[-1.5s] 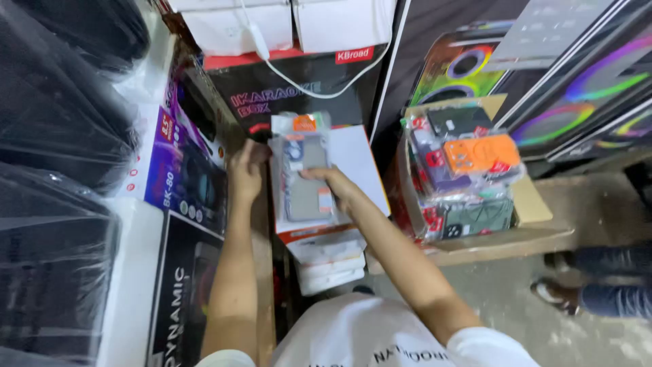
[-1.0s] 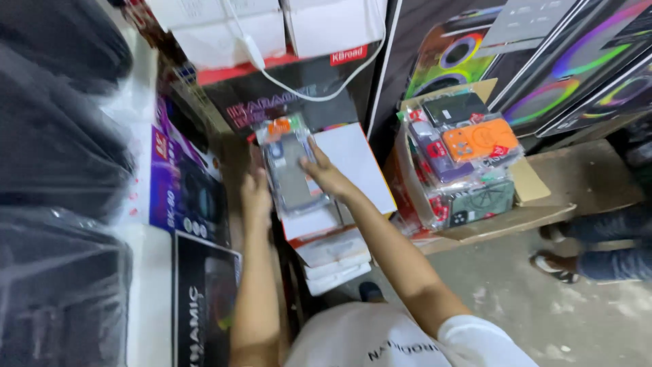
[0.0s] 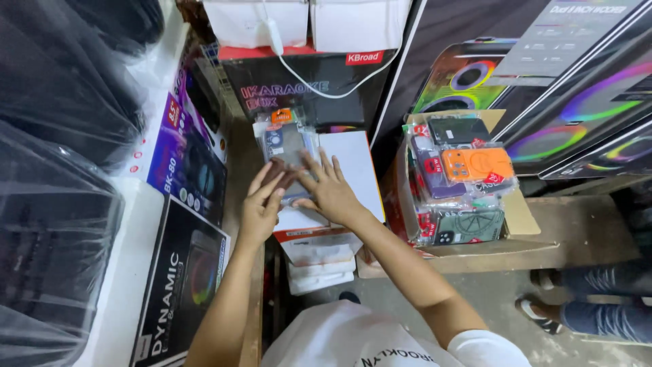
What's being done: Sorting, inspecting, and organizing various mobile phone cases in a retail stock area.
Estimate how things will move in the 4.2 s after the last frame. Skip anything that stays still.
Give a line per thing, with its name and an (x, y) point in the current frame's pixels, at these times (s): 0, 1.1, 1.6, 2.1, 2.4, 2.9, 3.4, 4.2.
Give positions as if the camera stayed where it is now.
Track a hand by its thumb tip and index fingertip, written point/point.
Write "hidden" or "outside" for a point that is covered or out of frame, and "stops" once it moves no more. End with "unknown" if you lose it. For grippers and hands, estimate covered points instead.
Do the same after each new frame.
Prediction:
brown cleaning cloth: (279, 175) (263, 162) (255, 146) (299, 117) (325, 145) (291, 160) (282, 168) (302, 115)
gray phone case in orange-tagged packet: (288, 155) (294, 149) (338, 117) (314, 157) (303, 147) (298, 148) (295, 123) (308, 161)
left hand: (282, 192)/(283, 173) (261, 149)/(259, 143) (261, 146)/(256, 139) (299, 127)/(299, 114) (328, 155)/(333, 142) (290, 172)/(299, 160) (312, 169)/(298, 177) (312, 127)/(312, 119)
right hand: (293, 207)/(297, 172) (295, 188)/(283, 155) (373, 133)/(381, 117) (334, 162)/(341, 159) (331, 164)/(338, 161) (322, 159)/(331, 155) (296, 174)/(302, 154) (319, 173)/(322, 167)

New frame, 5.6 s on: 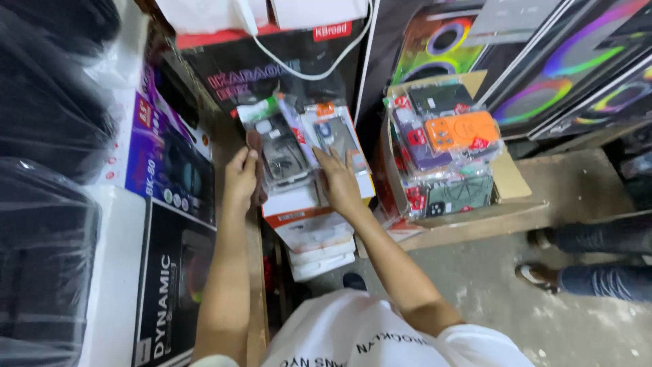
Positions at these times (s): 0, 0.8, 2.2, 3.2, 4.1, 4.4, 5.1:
brown cleaning cloth: (254, 151) (272, 153) (259, 108) (286, 155) (299, 159) (299, 139) (293, 113)
lavender phone case with stickers: (298, 138) (278, 132) (292, 133) (339, 193) stops
left hand: (254, 153)/(254, 147) (276, 162)/(279, 148) (267, 112)/(265, 98) (270, 139)/(270, 127) (289, 139)/(299, 134) (259, 112)/(270, 83) (275, 76)/(275, 63)
right hand: (322, 175)/(313, 150) (285, 182)/(279, 163) (308, 155)/(317, 141) (302, 149)/(295, 148) (297, 154)/(294, 121) (313, 92)/(312, 82) (307, 81)/(301, 59)

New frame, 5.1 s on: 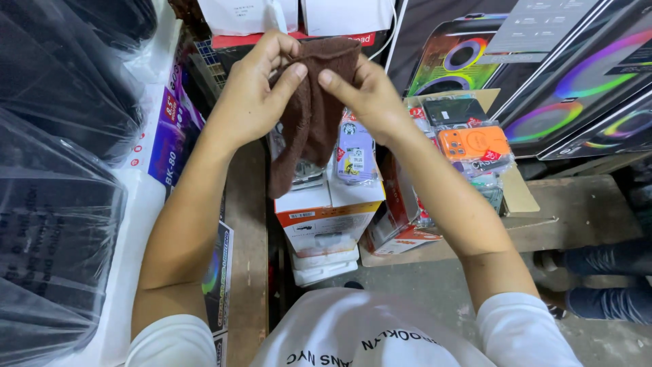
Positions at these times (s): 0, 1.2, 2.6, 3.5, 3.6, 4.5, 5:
brown cleaning cloth: (311, 107) (298, 142) (352, 121) (368, 160) (364, 159) (304, 136) (300, 143)
black patterned phone case in green-topped packet: (308, 172) (308, 172) (308, 172) (308, 172) (308, 172) (294, 151) (288, 143)
left hand: (298, 72)/(299, 60) (277, 108)/(268, 93) (337, 141)/(347, 129) (392, 229)/(390, 167) (371, 207)/(380, 166) (325, 145)/(318, 127) (308, 148)/(305, 131)
right hand: (325, 80)/(320, 61) (311, 99)/(298, 118) (383, 149)/(347, 150) (403, 135)/(366, 142) (421, 145)/(364, 148) (312, 173)/(319, 159) (312, 173)/(318, 160)

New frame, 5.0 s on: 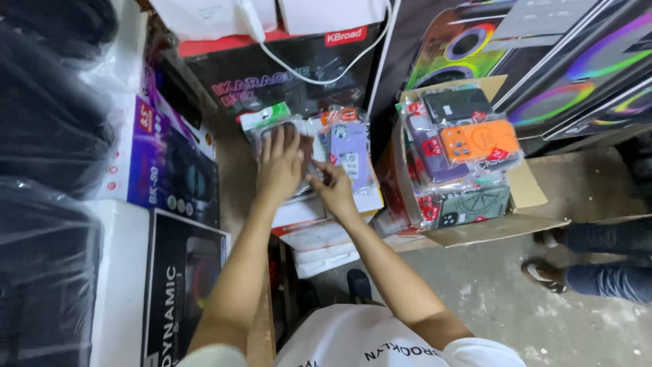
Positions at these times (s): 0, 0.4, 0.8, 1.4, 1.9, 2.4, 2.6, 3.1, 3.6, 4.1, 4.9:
brown cleaning cloth: (293, 148) (303, 180) (272, 165) (238, 175) (271, 162) (298, 160) (280, 147) (266, 150) (297, 163) (229, 195) (283, 172)
black patterned phone case in green-topped packet: (280, 153) (292, 153) (300, 160) (260, 184) (307, 159) (302, 149) (294, 151) (298, 154) (294, 149) (353, 159) (357, 165)
left hand: (302, 154)/(298, 134) (312, 196)/(308, 172) (268, 163)/(258, 140) (276, 180)/(231, 153) (292, 171)/(269, 145) (311, 173)/(310, 158) (281, 153)/(281, 138) (292, 158)/(267, 132) (311, 174)/(308, 157) (230, 194)/(224, 177) (291, 182)/(293, 165)
right hand: (309, 179)/(314, 165) (317, 177)/(320, 165) (323, 176)/(324, 162) (276, 198)/(278, 173) (320, 175)/(328, 157) (319, 177)/(324, 161) (304, 172)/(312, 152) (310, 170)/(317, 151) (315, 170)/(316, 154) (362, 179)/(369, 162) (304, 198)/(295, 180)

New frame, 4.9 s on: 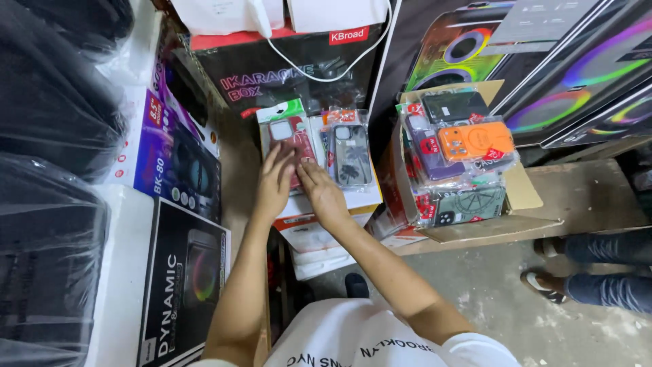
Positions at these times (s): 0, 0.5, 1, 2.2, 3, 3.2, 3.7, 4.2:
brown cleaning cloth: (285, 158) (274, 126) (295, 137) (256, 142) (275, 188) (249, 195) (299, 129) (287, 163)
red phone case with bow pattern: (292, 149) (307, 127) (303, 144) (297, 156) (313, 151) (359, 149) (362, 154) (362, 154)
left hand: (292, 168)/(295, 153) (282, 138)/(277, 116) (308, 144)/(307, 133) (281, 148)/(250, 122) (280, 199)/(278, 178) (252, 194)/(247, 174) (314, 139)/(316, 127) (293, 173)/(292, 159)
right hand: (304, 184)/(296, 166) (327, 151)/(336, 146) (319, 162)/(326, 157) (310, 171)/(320, 149) (327, 169)/(330, 145) (370, 167)/(374, 146) (313, 186)/(306, 161) (300, 192)/(304, 172)

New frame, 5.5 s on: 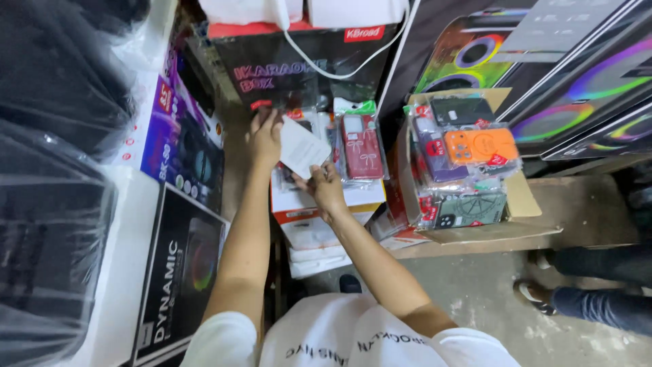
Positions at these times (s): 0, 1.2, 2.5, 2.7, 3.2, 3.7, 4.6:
brown cleaning cloth: (267, 118) (284, 134) (303, 119) (293, 136) (289, 168) (264, 144) (278, 166)
light blue phone case: (303, 148) (302, 141) (358, 139) stops
dark brown phone case in clear packet: hidden hidden (303, 151) (303, 151) (303, 151) (310, 134) (297, 153)
left hand: (280, 124)/(277, 110) (298, 145)/(296, 129) (296, 113)/(298, 107) (299, 138)/(299, 125) (294, 178)/(298, 162) (257, 138)/(254, 117) (274, 161)/(277, 146)
right hand: (316, 166)/(315, 162) (303, 181)/(296, 168) (368, 146)/(391, 128) (314, 189)/(308, 166) (308, 187)/(302, 176) (325, 159)/(338, 134) (309, 183)/(311, 166)

